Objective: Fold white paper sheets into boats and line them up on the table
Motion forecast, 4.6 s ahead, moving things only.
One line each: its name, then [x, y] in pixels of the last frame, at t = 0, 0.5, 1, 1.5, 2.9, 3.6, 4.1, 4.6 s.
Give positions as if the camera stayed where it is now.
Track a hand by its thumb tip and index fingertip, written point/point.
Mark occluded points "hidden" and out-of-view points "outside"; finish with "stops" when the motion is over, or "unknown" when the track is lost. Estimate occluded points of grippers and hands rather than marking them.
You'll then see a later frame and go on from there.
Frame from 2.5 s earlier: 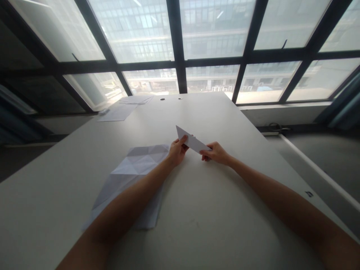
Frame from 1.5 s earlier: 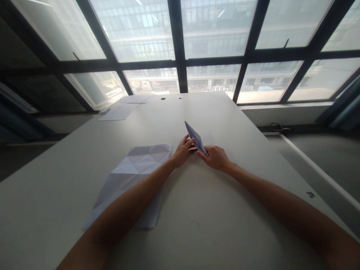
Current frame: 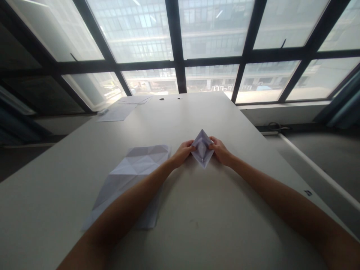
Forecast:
white paper boat: [202, 149] [202, 148] [203, 149] [202, 147] [197, 122] [193, 119] stops
left hand: [197, 150]/[200, 147] [197, 149]/[200, 146] [198, 148]/[200, 144] [191, 144]/[193, 139] [184, 142]/[186, 137] stops
right hand: [208, 147]/[206, 141] [208, 146]/[206, 141] [206, 146]/[205, 140] [213, 141]/[212, 138] [195, 120]/[198, 117] [190, 112]/[193, 109] unknown

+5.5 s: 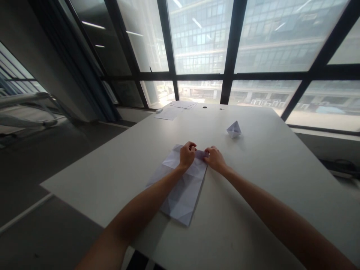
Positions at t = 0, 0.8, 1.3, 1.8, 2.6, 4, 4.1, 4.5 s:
creased white paper sheet: [181, 178] [198, 173] [243, 184] [248, 183] [246, 185] [244, 182] [244, 181] [241, 174]
left hand: [193, 147]/[197, 146] [193, 141]/[198, 139] [205, 160]/[208, 152] [240, 180]/[241, 163] unknown
right hand: [205, 157]/[204, 153] [221, 145]/[223, 146] [257, 155]/[259, 155] [250, 163]/[249, 155] [254, 166]/[255, 157] [241, 177]/[239, 162] [241, 176]/[240, 162] [246, 171]/[241, 167]

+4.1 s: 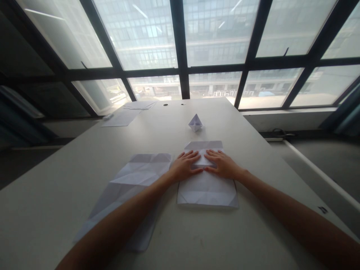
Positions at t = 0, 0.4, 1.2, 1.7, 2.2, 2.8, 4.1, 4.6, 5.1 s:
creased white paper sheet: [206, 174] [204, 167] [200, 155] [203, 162] [202, 163] [203, 170] [206, 167] stops
left hand: [203, 170]/[202, 156] [195, 161]/[198, 158] [184, 147]/[183, 145] [197, 164]/[201, 154] [203, 169]/[203, 154] [200, 166]/[203, 159] [203, 171]/[203, 155] [203, 171]/[204, 155] unknown
right hand: [206, 169]/[203, 155] [210, 162]/[205, 159] [215, 150]/[217, 142] [215, 155]/[217, 143] [203, 166]/[202, 154] [209, 163]/[204, 155] [210, 161]/[210, 150] [209, 160]/[206, 148] [209, 160]/[210, 149]

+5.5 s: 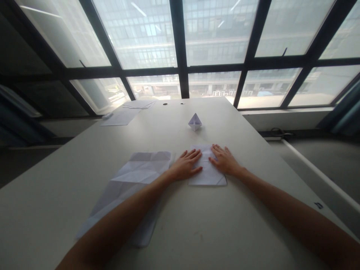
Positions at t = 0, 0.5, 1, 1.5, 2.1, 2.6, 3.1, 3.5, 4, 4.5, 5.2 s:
creased white paper sheet: [206, 165] [206, 165] [206, 165] [206, 165] [205, 165] [206, 164] [204, 161] [203, 157] [206, 161] [204, 161] [208, 162]

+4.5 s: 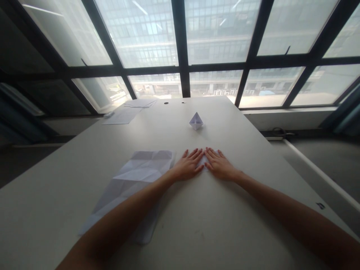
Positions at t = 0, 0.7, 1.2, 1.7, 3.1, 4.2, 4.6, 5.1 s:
left hand: [204, 166]/[206, 152] [204, 167]/[204, 153] [204, 167]/[204, 152] [204, 167]/[205, 153] [204, 167]/[205, 152] [201, 160]/[199, 154] [199, 156]/[199, 156] [195, 155]/[197, 149]
right hand: [206, 163]/[204, 151] [220, 152]/[220, 144] [211, 158]/[205, 150] [209, 162]/[203, 153] [217, 160]/[204, 149] [208, 162]/[205, 159] [210, 162]/[206, 159] [217, 150]/[215, 151]

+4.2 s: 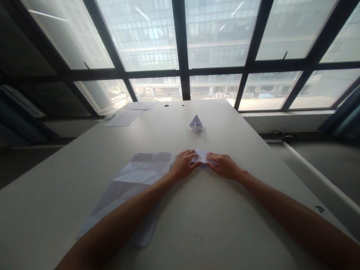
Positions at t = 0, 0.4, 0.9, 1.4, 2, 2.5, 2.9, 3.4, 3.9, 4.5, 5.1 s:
creased white paper sheet: [202, 158] [203, 158] [207, 158] [208, 160] [206, 164] [206, 163] [204, 166] [208, 166] [205, 167] [200, 164] [205, 166]
left hand: [201, 163]/[198, 156] [199, 159]/[198, 158] [195, 158]/[197, 152] [196, 165]/[203, 161] [201, 166]/[204, 156] stops
right hand: [208, 164]/[204, 162] [209, 164]/[206, 162] [216, 152]/[214, 153] [224, 152]/[220, 144] [213, 159]/[212, 149] [216, 154]/[212, 144] [207, 163]/[205, 165] [217, 155]/[217, 148] [209, 161]/[201, 156] stops

